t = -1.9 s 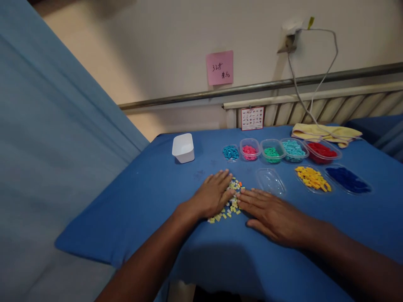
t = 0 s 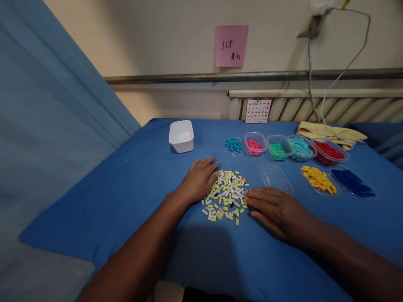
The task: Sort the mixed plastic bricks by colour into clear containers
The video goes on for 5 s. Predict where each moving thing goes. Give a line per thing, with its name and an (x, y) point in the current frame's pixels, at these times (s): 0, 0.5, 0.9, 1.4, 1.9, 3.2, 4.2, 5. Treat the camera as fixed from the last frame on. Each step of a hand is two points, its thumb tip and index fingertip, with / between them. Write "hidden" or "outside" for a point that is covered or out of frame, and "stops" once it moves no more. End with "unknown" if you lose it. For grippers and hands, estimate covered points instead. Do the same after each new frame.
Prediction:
left hand: (218, 173)/(219, 165) (203, 155)/(205, 161) (210, 161)/(212, 162) (207, 161)/(211, 159) (207, 160)/(210, 159) (209, 161)/(211, 164) stops
right hand: (255, 213)/(243, 201) (253, 205)/(249, 204) (253, 206)/(245, 203) (242, 216)/(236, 216) (273, 184)/(268, 182) (252, 217)/(240, 213) (281, 180)/(278, 179) (252, 213)/(247, 213)

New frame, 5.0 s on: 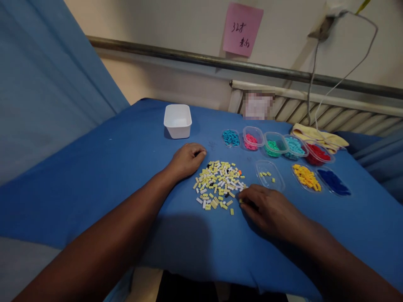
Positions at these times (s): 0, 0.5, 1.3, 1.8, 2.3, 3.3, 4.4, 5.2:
right hand: (245, 205)/(240, 204) (250, 198)/(246, 199) (227, 219)/(225, 212) (227, 214)/(227, 219) (272, 178)/(269, 177) (220, 199)/(220, 206) (259, 178)/(254, 175) (220, 190)/(215, 190)

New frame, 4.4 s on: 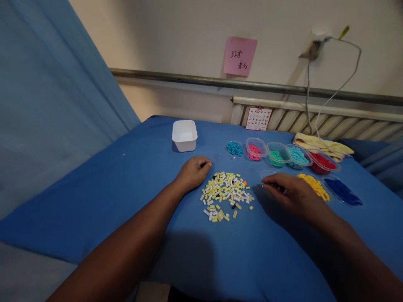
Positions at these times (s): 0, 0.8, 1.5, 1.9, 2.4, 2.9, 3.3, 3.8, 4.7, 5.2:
right hand: (266, 188)/(261, 185) (228, 201)/(223, 201) (242, 191)/(240, 190) (275, 180)/(272, 182) (249, 187)/(240, 183) (249, 188)/(239, 185) (250, 189)/(248, 190) (251, 191)/(245, 193) (243, 185)/(234, 180) (244, 187)/(237, 185)

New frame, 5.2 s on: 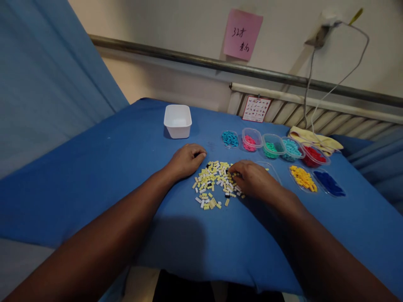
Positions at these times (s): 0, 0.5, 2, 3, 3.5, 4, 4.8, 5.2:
right hand: (236, 177)/(229, 175) (255, 167)/(248, 165) (255, 170)/(249, 169) (233, 179)/(230, 182) (234, 180)/(232, 182) (254, 174)/(249, 172) (223, 205)/(214, 207) (219, 213)/(210, 213)

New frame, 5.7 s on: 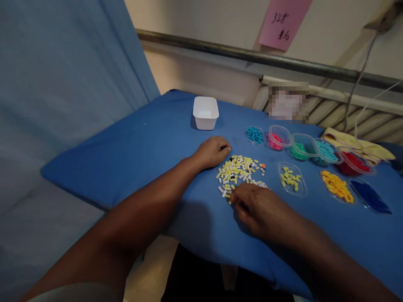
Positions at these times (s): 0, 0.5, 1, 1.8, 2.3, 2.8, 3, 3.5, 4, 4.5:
left hand: (229, 149)/(231, 152) (229, 149)/(231, 152) (230, 147)/(231, 150) (237, 157)/(240, 160) (230, 148)/(233, 151) stops
right hand: (241, 208)/(231, 208) (237, 206)/(229, 207) (277, 176)/(272, 177) (253, 177)/(242, 171) (260, 165)/(252, 162) (253, 162)/(243, 162) (252, 162)/(245, 162) (289, 169)/(288, 172) (256, 163)/(245, 161) (289, 161)/(281, 158)

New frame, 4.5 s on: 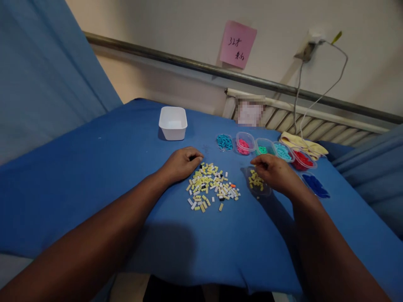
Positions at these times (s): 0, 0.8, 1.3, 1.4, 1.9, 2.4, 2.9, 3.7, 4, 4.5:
left hand: (202, 159)/(204, 161) (202, 158)/(204, 161) (201, 159)/(204, 161) (201, 159)/(204, 161) (201, 160)/(204, 162) (201, 161)/(205, 163) (201, 161)/(205, 163) (204, 164)/(208, 165) (203, 165)/(210, 166) (201, 167)/(206, 170)
right hand: (255, 167)/(248, 165) (258, 197)/(261, 202) (260, 197)/(260, 200) (259, 195)/(260, 198) (228, 171)/(225, 168) (219, 171)/(216, 166) (217, 171)/(214, 164) (231, 172)/(224, 167) (226, 175)/(218, 173) (222, 172)/(217, 169)

